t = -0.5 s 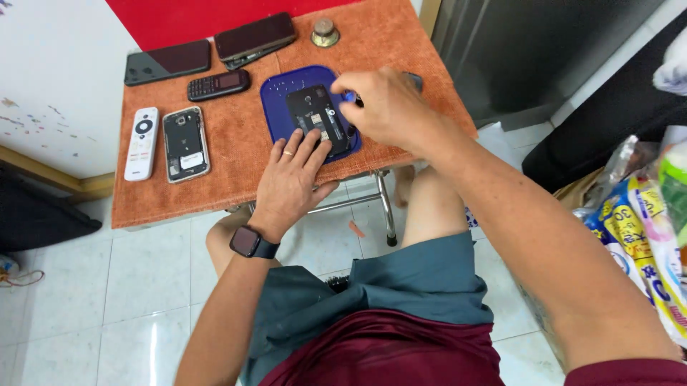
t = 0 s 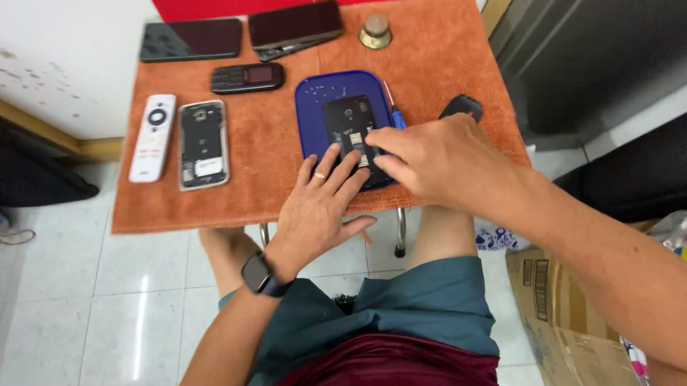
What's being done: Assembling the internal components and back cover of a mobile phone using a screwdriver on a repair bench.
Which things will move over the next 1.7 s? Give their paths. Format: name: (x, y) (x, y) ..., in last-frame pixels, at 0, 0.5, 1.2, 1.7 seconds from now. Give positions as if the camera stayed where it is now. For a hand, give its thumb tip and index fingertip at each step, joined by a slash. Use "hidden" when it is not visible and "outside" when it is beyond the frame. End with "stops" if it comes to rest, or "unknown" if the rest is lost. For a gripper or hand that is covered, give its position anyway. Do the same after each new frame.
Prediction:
right hand: (387, 151)/(383, 145) (383, 158)/(370, 148) (393, 178)/(350, 167) (389, 180)/(355, 155)

